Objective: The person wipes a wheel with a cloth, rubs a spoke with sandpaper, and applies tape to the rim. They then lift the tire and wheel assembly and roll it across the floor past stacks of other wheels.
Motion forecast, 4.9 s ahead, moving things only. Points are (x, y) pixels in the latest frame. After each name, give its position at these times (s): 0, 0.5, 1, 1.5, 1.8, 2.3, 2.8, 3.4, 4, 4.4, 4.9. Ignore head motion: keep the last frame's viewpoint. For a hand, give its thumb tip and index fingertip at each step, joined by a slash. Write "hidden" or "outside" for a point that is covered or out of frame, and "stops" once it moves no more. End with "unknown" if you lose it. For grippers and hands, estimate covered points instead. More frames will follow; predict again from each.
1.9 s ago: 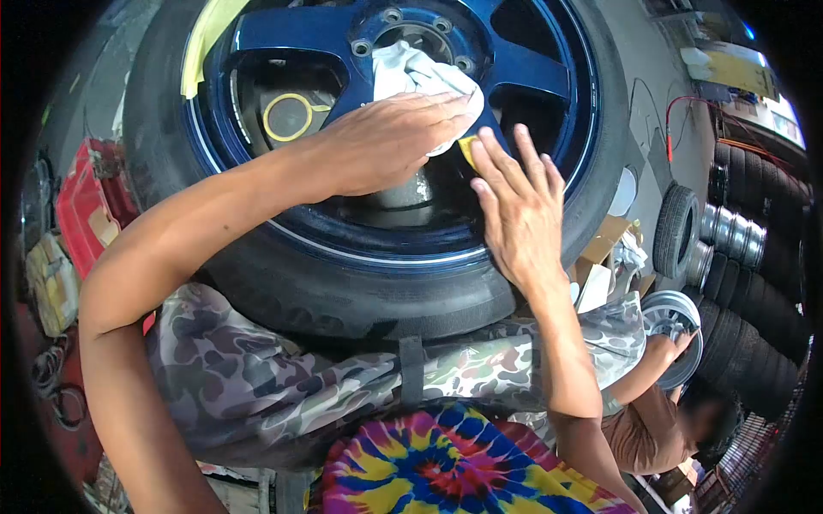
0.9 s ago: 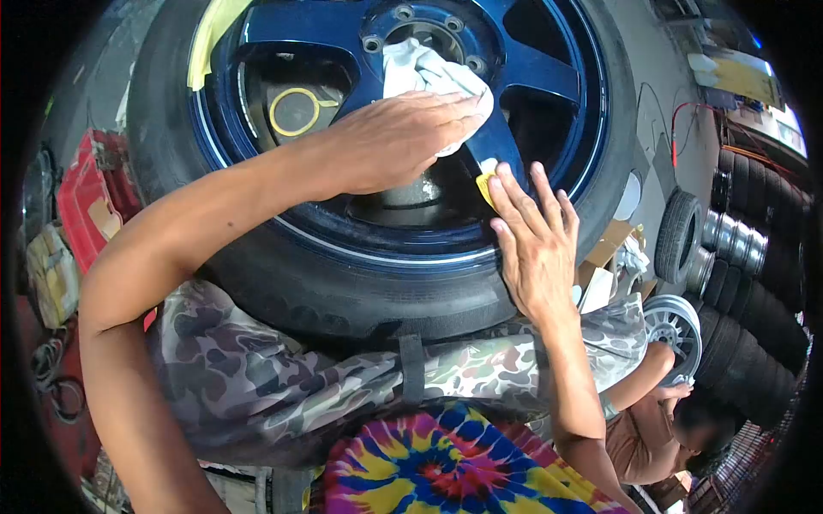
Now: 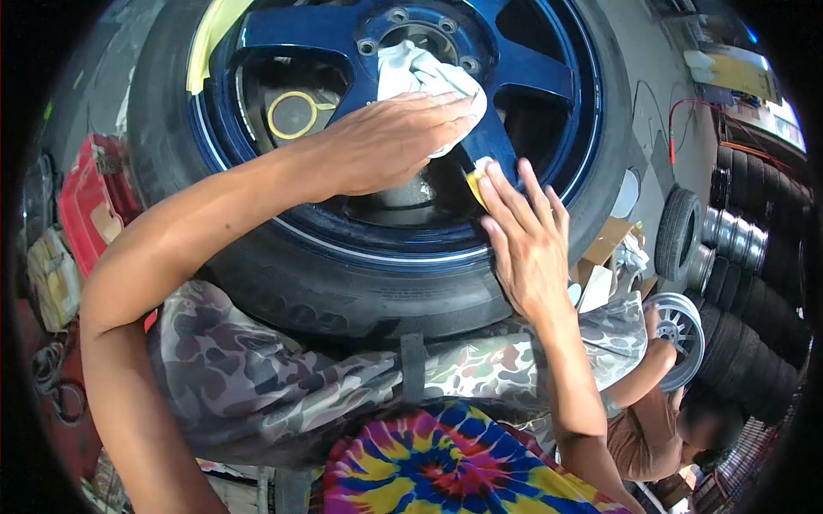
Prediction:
white cloth: (428, 78) (431, 80) (465, 114) (431, 80) (432, 73) (437, 78) (434, 75) (434, 73) (428, 72) (441, 76) (436, 73)
yellow and black sandpaper piece: (478, 186) (511, 208) (586, 182) (594, 186) (588, 190) (582, 194) (578, 183) (578, 181) (570, 179) (573, 184) (541, 183)
left hand: (429, 132)/(470, 106) (433, 133)/(475, 106) (467, 200)/(508, 187) (492, 187)/(473, 84) (488, 177)/(475, 77) (474, 160)/(453, 74) (474, 160)/(454, 81) (470, 173)/(453, 81) (489, 186)/(471, 83) (467, 161)/(462, 78) (478, 180)/(459, 89)
right hand: (488, 220)/(485, 177) (512, 234)/(507, 196) (588, 196)/(589, 167) (598, 197)/(590, 181) (589, 193)/(587, 175) (569, 192)/(573, 180) (567, 179)/(566, 170) (569, 177)/(567, 172) (566, 176)/(563, 164) (565, 178)/(564, 164) (536, 191)/(540, 166)

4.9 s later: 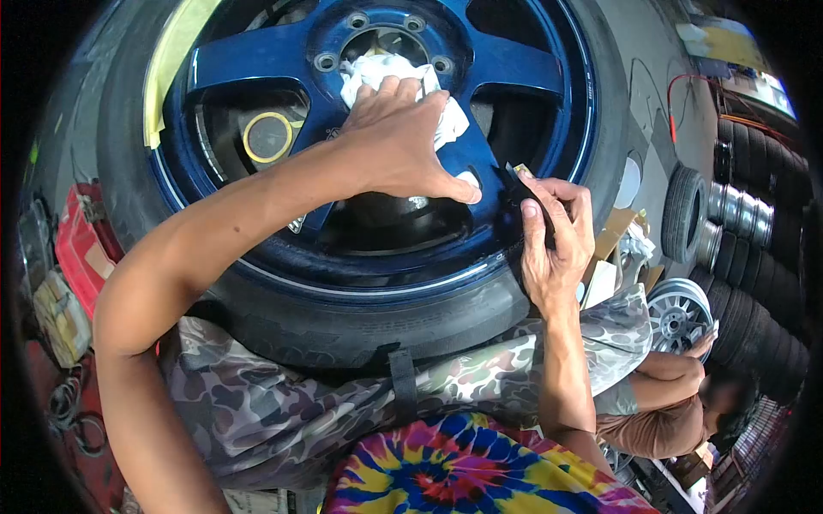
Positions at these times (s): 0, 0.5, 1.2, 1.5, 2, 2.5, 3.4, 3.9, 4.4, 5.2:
yellow and black sandpaper piece: (527, 193) (470, 190) (455, 173) (457, 171) (467, 185) (457, 185) (444, 171) (450, 182) (449, 167) (443, 180)
left hand: (459, 193)/(433, 92) (428, 138)/(410, 99) (412, 129)/(424, 96) (407, 136)/(431, 97) (398, 134)/(424, 99) (402, 144)/(428, 104) stops
right hand: (522, 201)/(524, 174) (479, 232)/(473, 192) (463, 212)/(455, 170) (465, 213)/(460, 170) (475, 224)/(468, 183) (462, 224)/(456, 183) (455, 212)/(448, 169) (458, 218)/(450, 178) (466, 201)/(455, 161) (453, 220)/(444, 181)

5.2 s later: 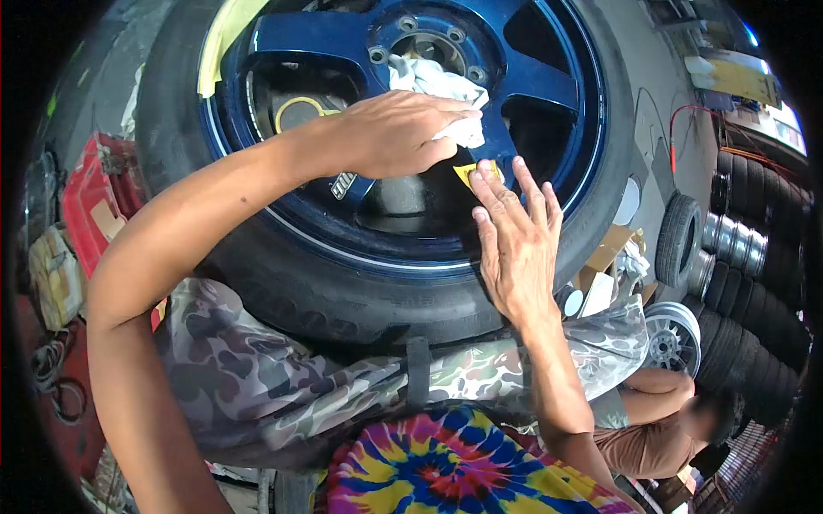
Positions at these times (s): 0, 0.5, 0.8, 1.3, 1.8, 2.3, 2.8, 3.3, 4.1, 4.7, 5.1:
white cloth: (440, 86) (441, 88) (444, 89) (443, 87) (443, 92) (472, 134) (429, 90) (515, 152) (619, 208) (585, 208) (587, 216)
yellow and black sandpaper piece: (472, 175) (469, 165) (476, 178) (488, 178) (484, 178) (578, 202) (652, 206) (615, 200) stops
left hand: (442, 135)/(465, 106) (437, 138)/(466, 109) (437, 137)/(467, 107) (433, 135)/(470, 105) (432, 153)/(478, 111) (476, 242)/(514, 200) (436, 138)/(454, 94) (576, 247)/(559, 236) (477, 217)/(490, 145) (487, 251)/(507, 186) (498, 225)/(507, 168)
right hand: (481, 209)/(475, 174) (483, 199)/(478, 163) (483, 208)/(482, 171) (498, 213)/(496, 176) (497, 214)/(494, 175) (585, 225)/(581, 189) (650, 198)/(655, 200) (632, 171)/(632, 152) (660, 172)/(653, 144) (569, 183)/(580, 156) (563, 180)/(569, 159)

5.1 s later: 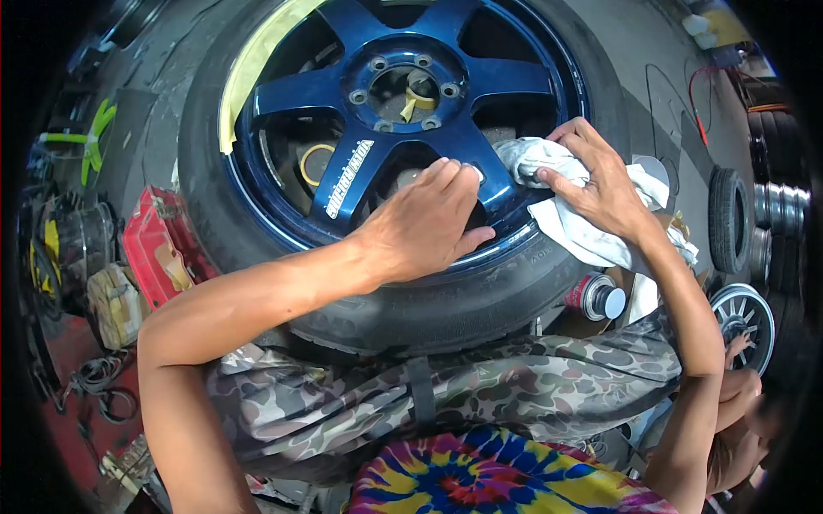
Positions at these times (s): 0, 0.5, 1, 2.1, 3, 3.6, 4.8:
white cloth: (585, 203) (586, 206) (541, 167) (637, 143) (622, 128) (625, 132) (624, 138)
left hand: (484, 230)/(479, 171) (441, 203)/(447, 165) (363, 189)/(321, 188) (372, 177)/(326, 147) (473, 194)/(454, 224) (474, 189)/(460, 210) (446, 174)/(444, 201)
right hand: (545, 170)/(553, 147) (553, 172)/(557, 152) (459, 173)/(441, 160) (555, 170)/(550, 152) (564, 156)/(551, 136) (563, 153)/(552, 131) (577, 148)/(582, 120)

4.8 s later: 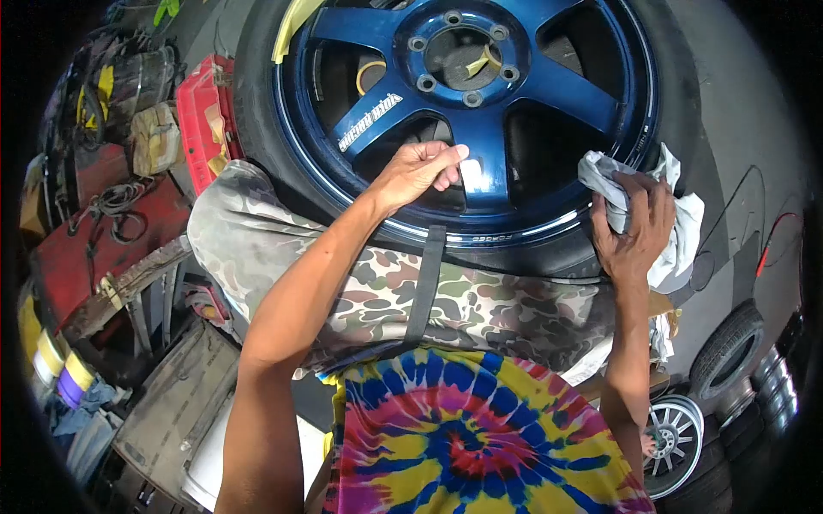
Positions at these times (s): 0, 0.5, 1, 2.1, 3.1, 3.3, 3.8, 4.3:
white cloth: (649, 216) (643, 205) (651, 201) (523, 172) (514, 198) (498, 153) (465, 200) (418, 202)
left hand: (466, 148)/(457, 168) (485, 159)/(473, 176) (470, 230)/(454, 194) (276, 113)/(278, 101) (304, 100)/(300, 90) (317, 97)/(305, 92) (290, 100)/(289, 90) (307, 79)/(305, 72)
right hand: (600, 193)/(620, 172) (603, 197)/(620, 175) (618, 166)/(634, 159) (484, 226)/(487, 216) (457, 225)/(444, 206) (451, 155)/(471, 150) (386, 196)/(395, 179) (336, 172)/(354, 171)

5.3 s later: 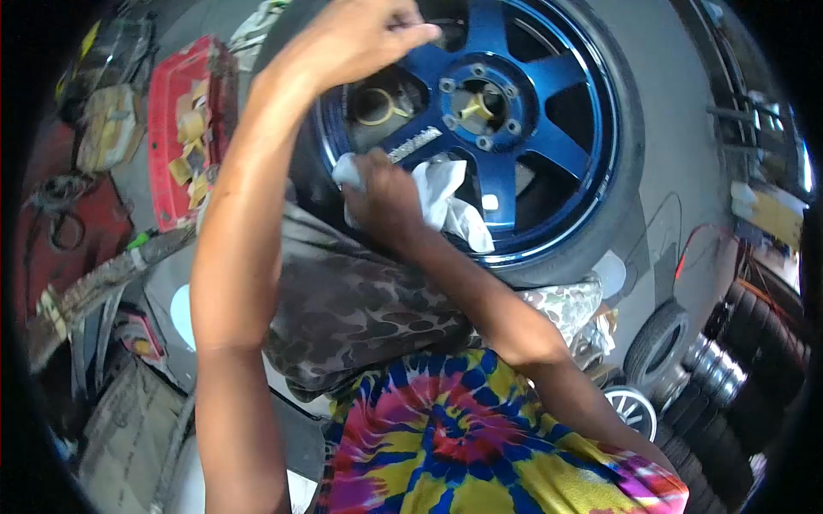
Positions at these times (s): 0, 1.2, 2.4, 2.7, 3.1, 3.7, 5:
white cloth: (431, 195) (514, 244) (500, 235) (498, 220) (490, 192) (473, 337) (548, 292)
left hand: (434, 29)/(413, 28) (422, 53)/(399, 56) (420, 67)/(398, 63) (421, 71)/(402, 68) (434, 98)/(417, 93) (466, 217)/(503, 174) (466, 269)/(496, 211)
right hand: (357, 186)/(363, 163) (546, 225)/(548, 211) (497, 248)/(493, 214) (489, 240)/(488, 203) (489, 203)/(494, 171) (495, 343)/(497, 332) (558, 275)/(567, 267)

